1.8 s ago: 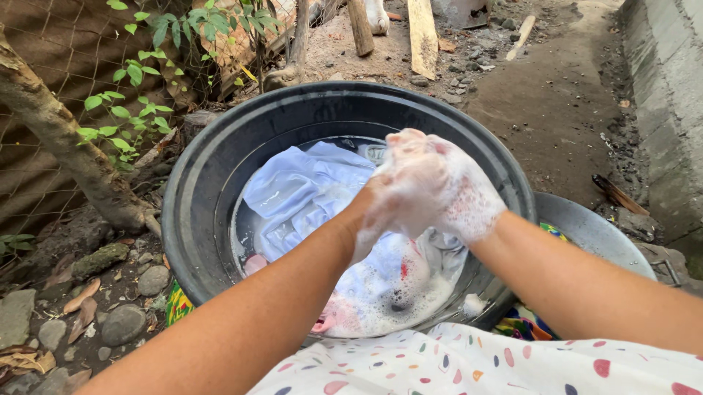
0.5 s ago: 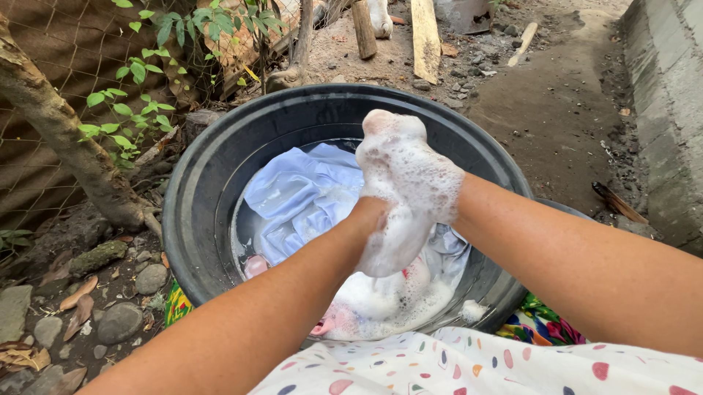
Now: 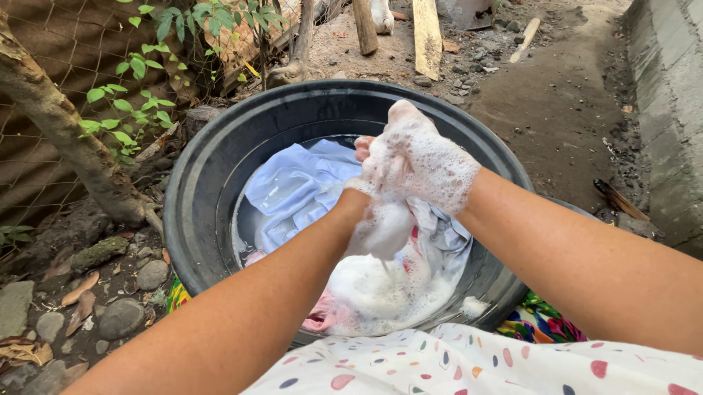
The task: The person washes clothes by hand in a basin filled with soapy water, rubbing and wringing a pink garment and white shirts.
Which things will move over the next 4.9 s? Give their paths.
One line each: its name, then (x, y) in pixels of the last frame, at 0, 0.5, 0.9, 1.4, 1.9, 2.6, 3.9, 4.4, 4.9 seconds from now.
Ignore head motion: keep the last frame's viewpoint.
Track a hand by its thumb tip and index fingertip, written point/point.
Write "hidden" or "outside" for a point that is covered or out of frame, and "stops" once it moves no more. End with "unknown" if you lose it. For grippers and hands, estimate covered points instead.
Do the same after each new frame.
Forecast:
small pale pink garment: (387, 192) (391, 187) (388, 185) (435, 162) (487, 198) hidden hidden hidden hidden
dusty pink garment: (324, 313) (324, 313) (324, 313) (324, 313) (324, 313) (324, 313) (324, 313) (285, 232) (366, 242)
left hand: (411, 193)/(399, 207) (395, 210)/(371, 214) (370, 199)/(353, 204) (428, 152)/(422, 154) (483, 198)/(474, 178) (479, 195)/(476, 177) (326, 314)/(331, 300) (314, 314)/(317, 309) (404, 197)/(403, 205)
right hand: (379, 116)/(371, 127) (376, 141)/(378, 145) (382, 162)/(383, 164) (460, 141)/(436, 144) (507, 193)/(484, 191) (482, 207)/(477, 197) (376, 280)/(367, 254) (382, 277)/(371, 249) (361, 247)/(344, 226)

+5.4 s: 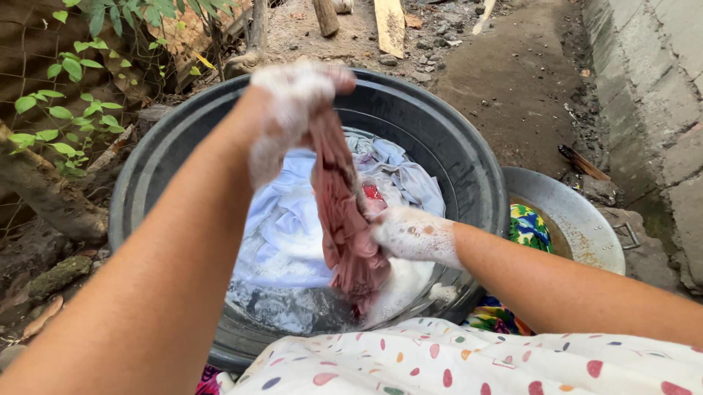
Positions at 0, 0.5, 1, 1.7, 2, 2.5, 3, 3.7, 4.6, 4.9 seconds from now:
dusty pink garment: (346, 214) (330, 222) (326, 234) (381, 137) (369, 166) (369, 228) (348, 220) (351, 198) (392, 173) (397, 180)
left hand: (340, 89)/(349, 88) (343, 92)/(363, 73) (331, 108)/(351, 84) (349, 169)/(349, 179) (375, 59)/(382, 71) (378, 102)/(379, 125) (320, 178)/(324, 183) (341, 69)/(340, 76) (344, 148)/(352, 144) (382, 127)/(385, 128)
right hand: (367, 234)/(372, 248) (348, 244)/(345, 238) (341, 246)/(333, 238) (409, 17)/(397, 37) (382, 92)/(357, 109) (350, 145)/(336, 167) (359, 141)/(356, 155) (395, 145)/(384, 150) (444, 69)/(428, 80) (410, 81)/(397, 91)

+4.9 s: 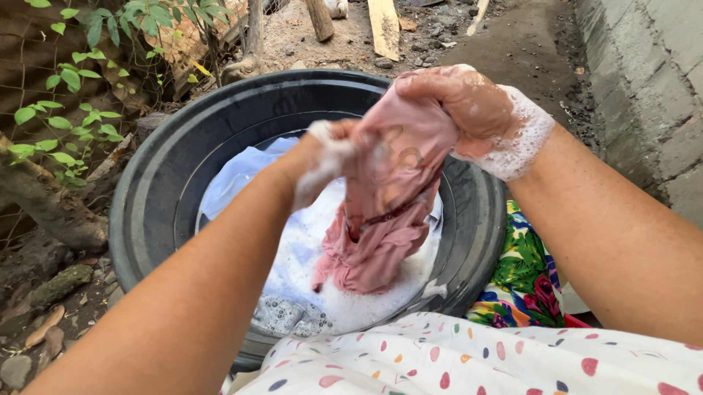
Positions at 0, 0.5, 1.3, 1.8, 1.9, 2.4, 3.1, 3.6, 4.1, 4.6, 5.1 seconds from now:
dusty pink garment: (384, 192) (378, 198) (363, 285) (366, 285) (369, 285) (360, 281) (359, 207) (371, 197) (358, 256) (363, 269) (365, 276)
left hand: (374, 135)/(377, 136) (386, 164)/(383, 157) (428, 142)/(413, 170) (435, 160)/(426, 173) (437, 158)/(430, 180) (406, 146)/(402, 156) (310, 62)/(320, 107) (359, 173)/(348, 167) (375, 116)/(367, 155) (387, 132)/(385, 161) (392, 151)/(390, 172)
right hand: (399, 89)/(387, 99) (433, 67)/(403, 97) (363, 166)/(345, 183) (357, 172)/(339, 187) (358, 173)/(340, 187) (351, 171)/(332, 182) (334, 161)/(332, 159) (410, 86)/(395, 111) (355, 168)/(336, 190) (357, 164)/(340, 183) (340, 186)/(334, 203)

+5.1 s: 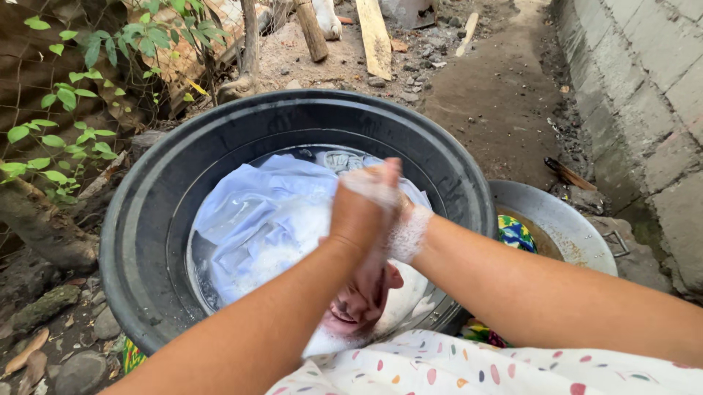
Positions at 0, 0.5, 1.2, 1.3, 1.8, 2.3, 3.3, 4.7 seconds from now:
dusty pink garment: (360, 291) (346, 240) (355, 218) (356, 241) (346, 277) (337, 247) (360, 285) (317, 235)
left hand: (385, 167)/(384, 187) (330, 147)/(336, 147) (357, 136)/(347, 143) (388, 122)/(381, 138) (392, 126)/(390, 137) (373, 123)/(358, 148) (415, 124)/(408, 148) (273, 96)/(274, 129)
right hand: (334, 201)/(328, 218) (332, 153)/(323, 166) (399, 114)/(363, 134) (385, 139)/(352, 150) (341, 173)/(321, 179) (342, 224)/(321, 220) (348, 153)/(334, 173) (318, 232)/(313, 251)

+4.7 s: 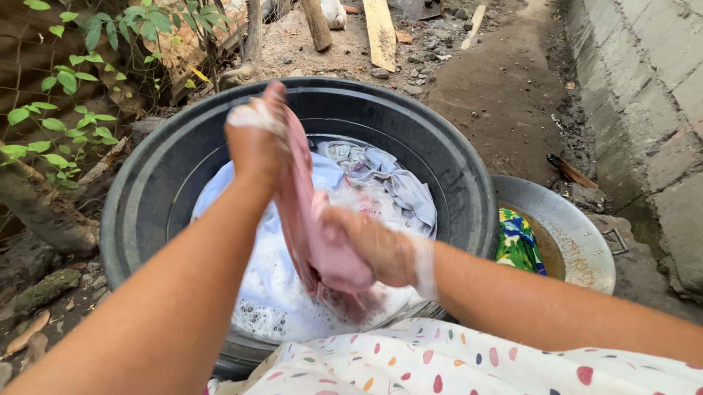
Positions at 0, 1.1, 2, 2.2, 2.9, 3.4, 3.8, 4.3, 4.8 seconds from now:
dusty pink garment: (321, 225) (338, 254) (364, 278) (343, 242) (324, 187) (360, 217) (339, 258) (348, 256) (351, 262)
left hand: (280, 85)/(280, 118) (340, 110)/(349, 137) (395, 150)/(390, 167) (325, 157)/(321, 164) (271, 31)/(276, 53) (378, 149)/(364, 136) (349, 125)/(352, 148) (373, 124)/(363, 147) (386, 133)/(377, 145)
right hand: (323, 222)/(317, 241) (330, 154)/(311, 166) (332, 168)/(329, 187) (323, 170)/(311, 189) (351, 227)/(343, 228) (386, 130)/(378, 135) (330, 169)/(318, 187) (339, 172)/(324, 188) (340, 185)/(323, 198)

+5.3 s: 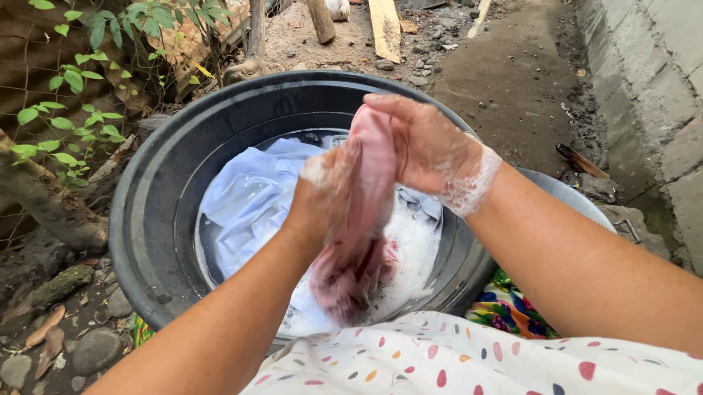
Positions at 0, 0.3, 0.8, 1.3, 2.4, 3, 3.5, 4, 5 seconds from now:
dusty pink garment: (357, 214) (333, 186) (360, 208) (336, 261) (337, 235) (327, 187) (364, 210) (342, 259) (341, 241)
left hand: (349, 140)/(362, 160) (274, 23)/(299, 68) (369, 172)/(350, 164) (349, 121)/(350, 126) (322, 157)/(327, 173) (271, 48)/(290, 63) (406, 140)/(384, 130) (371, 142)/(376, 133) (337, 155)/(336, 167)
right hand: (367, 98)/(350, 125) (362, 213)/(358, 224) (428, 99)/(396, 107) (328, 175)/(313, 198) (342, 133)/(323, 163) (359, 223)/(355, 229) (392, 141)/(376, 143) (335, 172)/(322, 183) (335, 159)/(322, 178)

